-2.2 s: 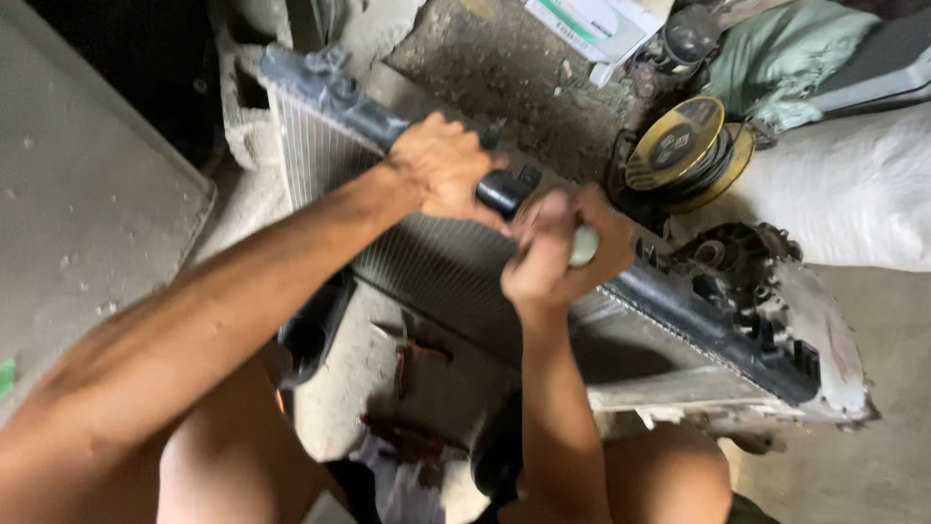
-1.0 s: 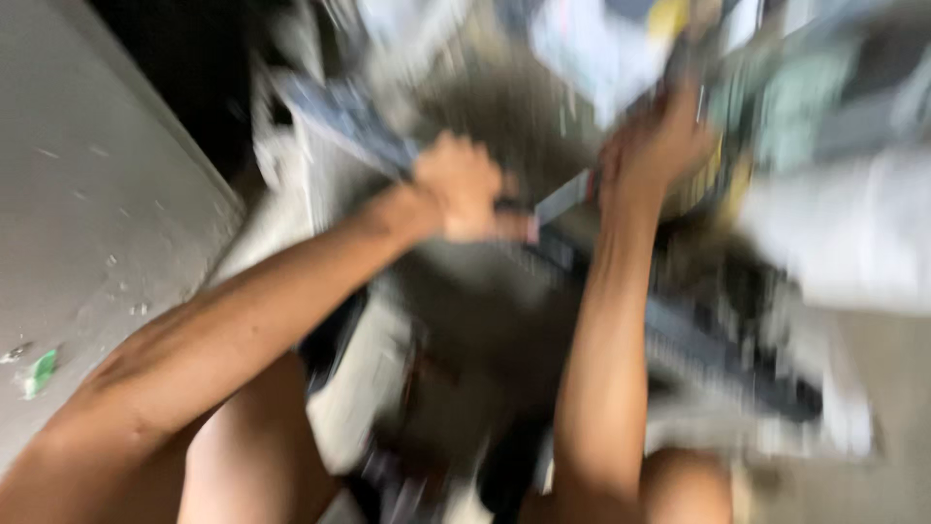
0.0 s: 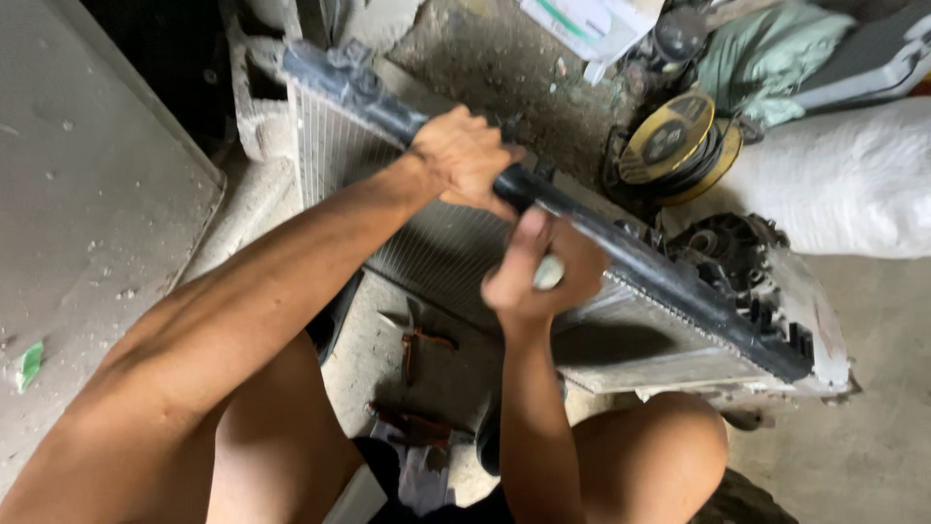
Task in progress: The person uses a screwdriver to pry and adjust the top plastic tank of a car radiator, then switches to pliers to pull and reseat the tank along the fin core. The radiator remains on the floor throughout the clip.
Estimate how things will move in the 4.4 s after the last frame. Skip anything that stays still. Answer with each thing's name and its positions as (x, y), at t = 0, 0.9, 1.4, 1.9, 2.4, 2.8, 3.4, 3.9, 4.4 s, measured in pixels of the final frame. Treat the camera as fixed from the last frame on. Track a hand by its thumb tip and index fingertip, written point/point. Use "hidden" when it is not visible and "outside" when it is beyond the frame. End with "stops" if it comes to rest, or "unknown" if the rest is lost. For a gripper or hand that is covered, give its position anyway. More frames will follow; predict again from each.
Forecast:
black-handled flathead screwdriver: (543, 259) (591, 146) (596, 154) (589, 208) (585, 224) (596, 193) (590, 157) (611, 170) (576, 184)
left hand: (514, 224)/(498, 162) (531, 211)/(508, 156) (534, 210)/(513, 149) (524, 226)/(522, 133) (527, 235)/(528, 164) (536, 225)/(495, 181) (543, 209)/(499, 176) (544, 210)/(502, 174) (525, 220)/(493, 176)
right hand: (541, 206)/(528, 237) (657, 55)/(644, 61) (652, 63)/(630, 91) (638, 140)/(603, 190) (662, 182)/(612, 213) (701, 138)/(646, 168) (697, 78)/(645, 120) (681, 92)/(639, 130) (635, 110)/(596, 151)

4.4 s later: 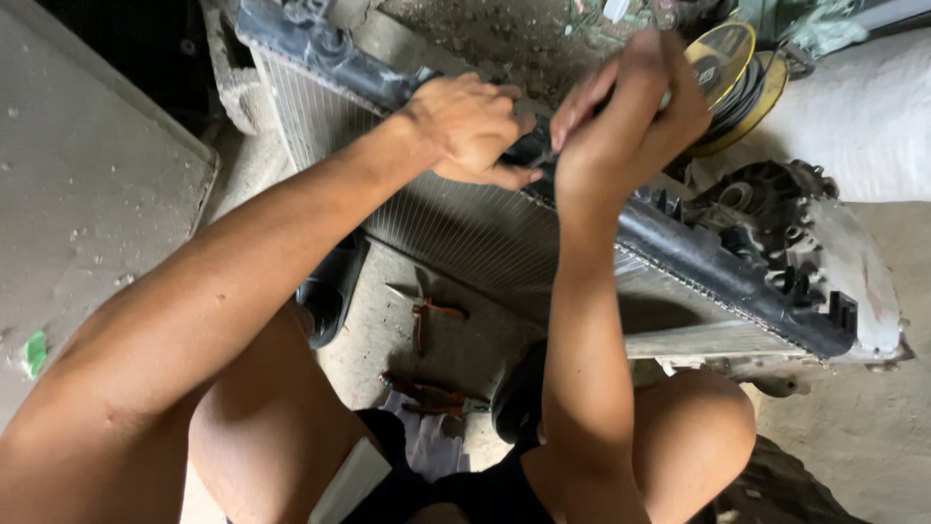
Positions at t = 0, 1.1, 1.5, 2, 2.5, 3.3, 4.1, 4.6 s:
black-handled flathead screwdriver: (582, 140) (584, 115) (585, 108) (585, 83) (565, 80) (589, 127) (560, 90) (572, 163)
left hand: (531, 184)/(495, 135) (553, 159)/(507, 119) (498, 81)/(438, 82) (478, 65)/(450, 79) (461, 89)/(444, 86) (473, 83)/(444, 72) (444, 74)/(417, 69) (462, 94)/(429, 84)

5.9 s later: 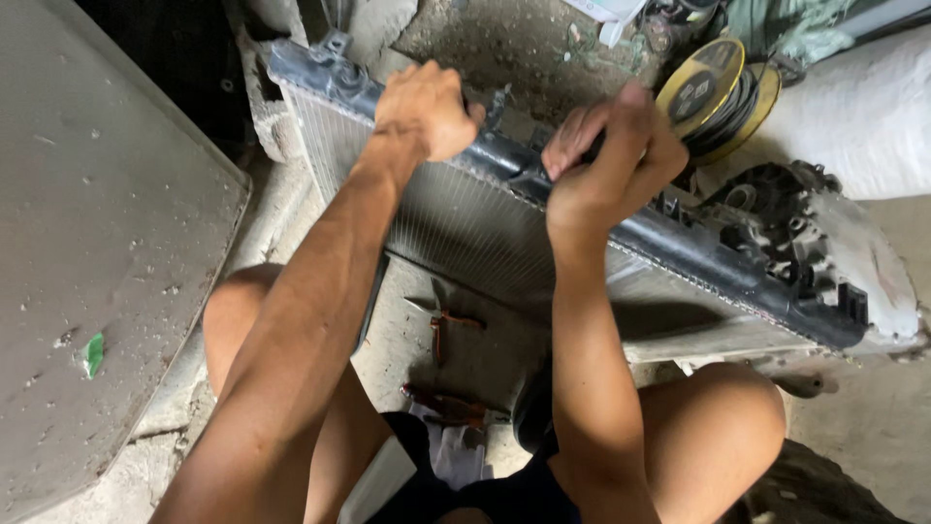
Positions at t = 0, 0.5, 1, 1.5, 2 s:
black-handled flathead screwdriver: (564, 157) (498, 223) (566, 137) (568, 119) (580, 153)
right hand: (643, 102)/(586, 158) (497, 179)/(500, 191) (655, 38)/(607, 85) (616, 26)/(586, 77) (671, 63)/(616, 116)

